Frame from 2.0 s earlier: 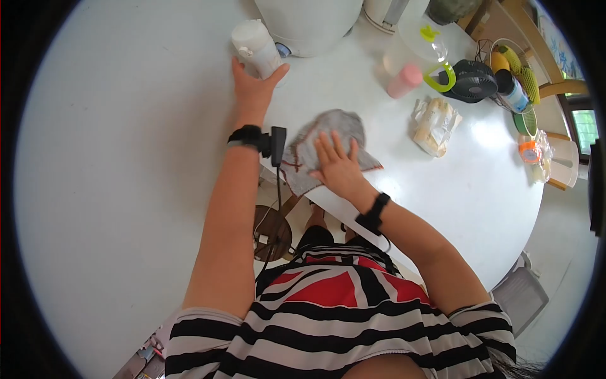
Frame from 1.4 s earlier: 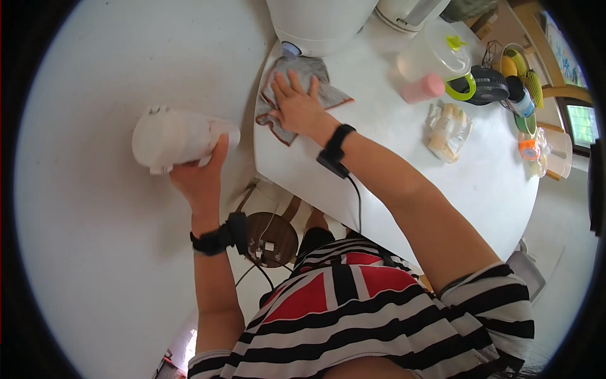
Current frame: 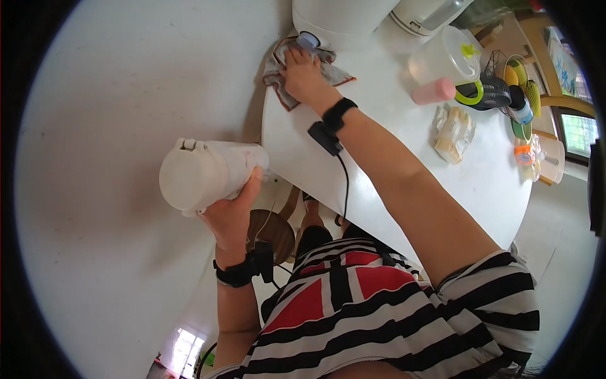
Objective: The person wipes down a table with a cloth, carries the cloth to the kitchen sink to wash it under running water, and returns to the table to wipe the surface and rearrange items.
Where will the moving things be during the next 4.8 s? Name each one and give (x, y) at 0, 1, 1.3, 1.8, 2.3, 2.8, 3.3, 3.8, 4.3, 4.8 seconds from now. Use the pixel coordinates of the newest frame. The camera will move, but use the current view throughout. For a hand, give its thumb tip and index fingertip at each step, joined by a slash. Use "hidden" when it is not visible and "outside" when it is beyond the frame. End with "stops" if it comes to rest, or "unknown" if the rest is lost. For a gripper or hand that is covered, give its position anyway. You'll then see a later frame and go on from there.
gray cleaning cloth: (301, 71) (318, 89) (356, 135) (445, 113) (490, 204) (451, 173) (477, 191) (482, 194) (468, 200) (479, 196)
white flip-lid bottle: (210, 173) (263, 207) (355, 106) (437, 77) (437, 72) (498, 107) stops
left hand: (254, 170)/(218, 152) (281, 187)/(246, 167) (345, 116)/(300, 89) (426, 83)/(404, 61) (433, 86)/(408, 59) (466, 174)/(462, 153) (473, 195)/(475, 187) (481, 200)/(490, 194) (464, 207)/(475, 197) (481, 202)/(491, 191)
right hand: (283, 73)/(288, 53) (302, 99)/(303, 74) (343, 154)/(343, 125) (430, 115)/(440, 98) (483, 198)/(494, 192) (439, 182)/(451, 165) (472, 198)/(476, 188) (487, 197)/(488, 203) (475, 199)/(476, 207) (489, 193)/(488, 201)

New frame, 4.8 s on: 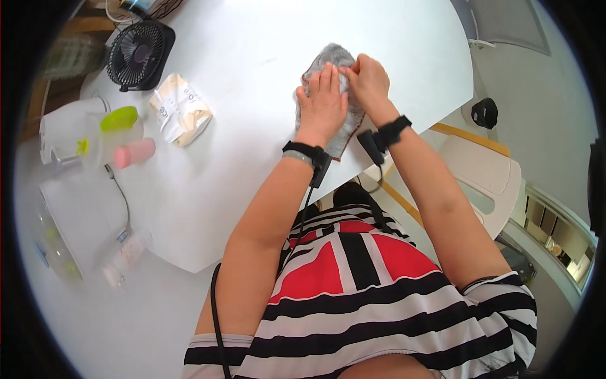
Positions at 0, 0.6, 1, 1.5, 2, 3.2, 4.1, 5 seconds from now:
gray cleaning cloth: (330, 97) (297, 104) (308, 91) (292, 82) (271, 91) (301, 168) (295, 133) (467, 81)
soft tissue pack: (181, 111) (181, 111) (181, 111) (181, 111) (181, 111) (181, 111) (203, 204) (156, 225)
left hand: (343, 97)/(333, 70) (302, 105)/(284, 80) (318, 85)/(298, 62) (305, 81)/(287, 56) (295, 94)/(276, 80) (294, 171)/(291, 143) (204, 235)/(197, 229) (163, 230)/(137, 242)
right hand: (339, 70)/(353, 74) (290, 73)/(304, 72) (297, 48)/(305, 48) (281, 39)/(289, 41) (265, 78)/(265, 70) (291, 140)/(299, 123) (269, 159)/(269, 128) (458, 72)/(467, 65)

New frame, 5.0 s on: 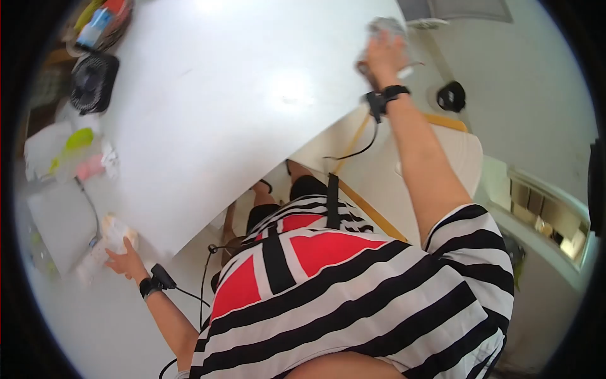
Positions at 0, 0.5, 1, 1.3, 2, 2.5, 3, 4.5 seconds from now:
gray cleaning cloth: (385, 49) (357, 118) (310, 156) (316, 159) (314, 164) (309, 151) hidden hidden
soft tissue pack: (119, 234) (140, 264) (140, 264) (140, 264) (140, 264) (144, 263) (146, 268) (146, 268)
crumpled white tissue: (110, 159) (110, 159) (121, 207) (147, 254) (137, 312) hidden hidden hidden
left hand: (123, 236)/(105, 250) (113, 210)/(92, 223) (123, 209)/(103, 221) (144, 257)/(134, 253) (139, 307)/(138, 307) (145, 278)/(142, 279) (107, 224)/(92, 229) (82, 228)/(67, 254)
right hand: (372, 42)/(384, 34) (339, 111)/(360, 94) (288, 156)/(301, 131) (292, 157)/(307, 133) (291, 163)/(307, 139) (289, 151)/(303, 127) unknown

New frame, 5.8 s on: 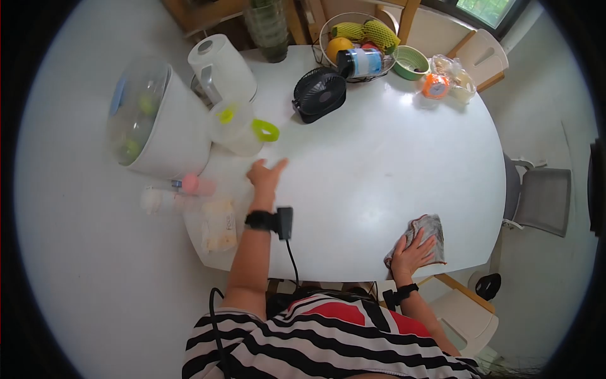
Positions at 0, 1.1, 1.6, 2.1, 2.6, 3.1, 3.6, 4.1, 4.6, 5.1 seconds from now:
gray cleaning cloth: (419, 243) (424, 227) (423, 226) (422, 225) (390, 164) (424, 230) (469, 233) (364, 188) (340, 126) (333, 119)
clear pitcher with green handle: (237, 127) (237, 127) (237, 127) (237, 127) (237, 127) (237, 127) (237, 127) (237, 127) (241, 129) (223, 149)
small black desk fan: (319, 94) (295, 59) (304, 40) (306, 47) stops
left hand: (285, 162)/(262, 161) (293, 68)/(269, 66) (301, 53)/(284, 44) (352, 106)/(343, 92) (369, 179)/(359, 162) (357, 195)/(345, 175) (235, 109)/(227, 67) (210, 133)/(204, 117) (237, 143)/(238, 101) (212, 157)/(222, 122)

